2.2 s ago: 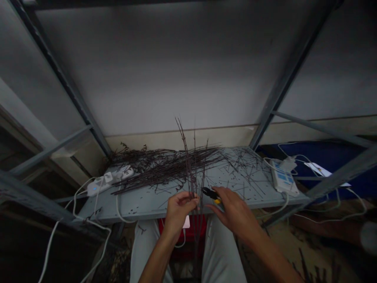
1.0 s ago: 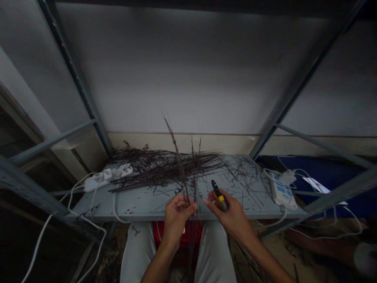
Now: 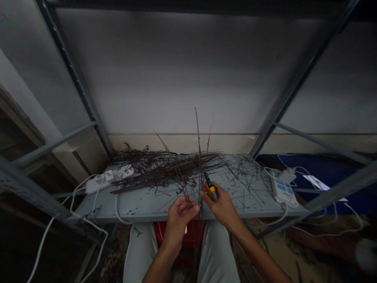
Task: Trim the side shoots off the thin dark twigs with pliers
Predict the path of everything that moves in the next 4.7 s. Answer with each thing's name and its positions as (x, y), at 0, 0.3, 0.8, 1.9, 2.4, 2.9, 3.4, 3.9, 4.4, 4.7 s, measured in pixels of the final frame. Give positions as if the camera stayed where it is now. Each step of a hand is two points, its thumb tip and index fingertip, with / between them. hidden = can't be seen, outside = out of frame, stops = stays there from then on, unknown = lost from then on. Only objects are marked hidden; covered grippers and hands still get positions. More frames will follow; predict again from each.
yellow-handled cutting pliers: (212, 189) (213, 195) (212, 183) (219, 166) (220, 168) (219, 164) (214, 162) (212, 185) (217, 180) (215, 165)
bunch of thin dark twigs: (196, 197) (195, 196) (196, 195) (198, 180) (196, 179) (196, 177) (193, 176) (191, 182) stops
left hand: (198, 206)/(193, 204) (200, 205)/(194, 204) (202, 206)/(196, 206) (205, 186)/(197, 188) (202, 184)/(200, 179) (203, 186)/(201, 180) (199, 185)/(198, 180) (200, 188)/(196, 181) (199, 187)/(194, 179) (203, 189)/(197, 181)
right hand: (201, 191)/(203, 187) (200, 197)/(204, 188) (201, 185)/(202, 179) (206, 167)/(208, 164) (211, 169)/(210, 163) (207, 165)/(207, 161) (203, 164)/(203, 160) (218, 185)/(207, 176) (206, 181)/(209, 180) (202, 170)/(204, 168)

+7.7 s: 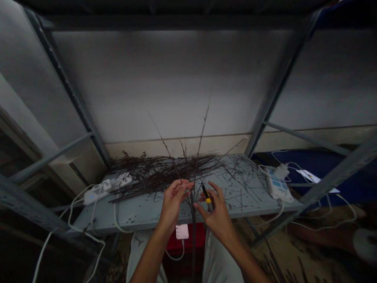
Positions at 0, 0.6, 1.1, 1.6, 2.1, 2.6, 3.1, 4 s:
yellow-handled cutting pliers: (208, 200) (210, 202) (208, 191) (206, 183) (206, 177) (205, 167) (203, 166) (210, 164)
bunch of thin dark twigs: (192, 197) (197, 200) (196, 195) (194, 189) (193, 185) (192, 180) (188, 179) (188, 173)
left hand: (186, 183)/(189, 183) (185, 183)/(187, 183) (183, 184)/(186, 183) (182, 184)/(185, 183) (183, 185)/(186, 184) (183, 185)/(185, 183) (186, 185)/(186, 182) (192, 173)/(193, 173)
right hand: (198, 202)/(202, 196) (199, 201)/(200, 198) (197, 191)/(199, 189) (195, 185)/(196, 182) (194, 179)/(196, 175) (192, 168)/(194, 165) (190, 168)/(192, 164) (202, 164)/(200, 158)

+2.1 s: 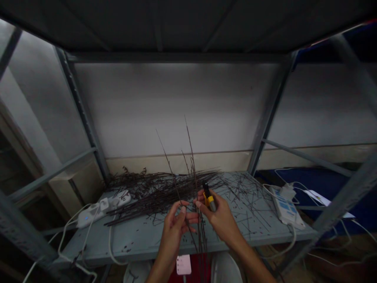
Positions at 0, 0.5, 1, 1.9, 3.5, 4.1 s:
yellow-handled cutting pliers: (210, 199) (208, 188) (205, 187) (213, 185) (208, 159) (215, 160)
bunch of thin dark twigs: (196, 208) (195, 201) (191, 201) (190, 195) (190, 185) (190, 177)
left hand: (186, 207)/(188, 205) (185, 207)/(188, 205) (188, 207)/(188, 204) (195, 194)/(196, 194) unknown
right hand: (196, 201)/(199, 196) (195, 189)/(197, 186) (193, 188)/(195, 184) (204, 185)/(203, 178) (194, 157)/(195, 158) (209, 161)/(205, 153)

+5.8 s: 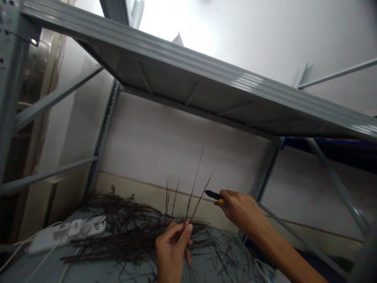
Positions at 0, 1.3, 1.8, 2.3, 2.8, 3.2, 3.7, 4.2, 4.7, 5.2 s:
yellow-handled cutting pliers: (220, 200) (199, 258) (222, 274) outside outside outside outside outside outside outside
bunch of thin dark twigs: (184, 225) (175, 248) (203, 265) (218, 274) (211, 282) outside outside outside (198, 282) outside
left hand: (194, 226)/(192, 227) (184, 222)/(187, 220) outside outside outside outside outside outside outside outside
right hand: (222, 200)/(223, 199) (180, 257)/(187, 249) (205, 267)/(210, 273) (217, 280)/outside outside outside outside outside outside outside

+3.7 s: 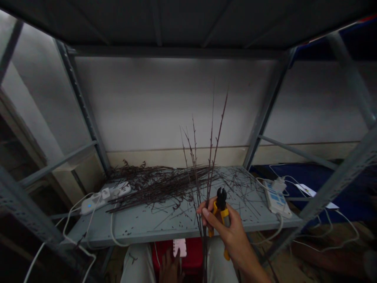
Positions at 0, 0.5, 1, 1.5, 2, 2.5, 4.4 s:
yellow-handled cutting pliers: (221, 211) (223, 211) (217, 211) (228, 249) (247, 277) (245, 266) (234, 247)
bunch of thin dark twigs: (204, 200) (206, 201) (202, 201) (205, 233) (219, 251) (218, 245) (214, 225)
left hand: (181, 276)/(177, 249) (178, 268)/(172, 249) (183, 256)/(179, 245) (180, 259)/(177, 250) (183, 252)/(181, 242) (187, 253)/(180, 235) (178, 238)/(174, 234)
right hand: (205, 209)/(209, 213) (208, 209)/(211, 210) (204, 207)/(207, 210) (209, 245)/(212, 243) (225, 276)/(225, 265) (223, 263)/(224, 257) (214, 243)/(217, 242)

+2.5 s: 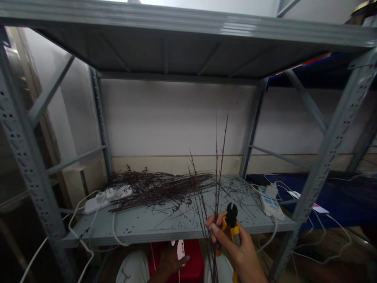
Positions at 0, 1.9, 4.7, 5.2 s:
yellow-handled cutting pliers: (232, 228) (223, 214) (206, 200) (208, 205)
bunch of thin dark twigs: (211, 215) (208, 200) (194, 188) (196, 193)
left hand: (186, 258)/(179, 241) (177, 245)/(172, 241) (182, 253)/(179, 245) (180, 273)/(181, 258)
right hand: (215, 226)/(216, 226) (208, 211)/(210, 213) (193, 198)/(196, 201) (196, 202)/(198, 206)

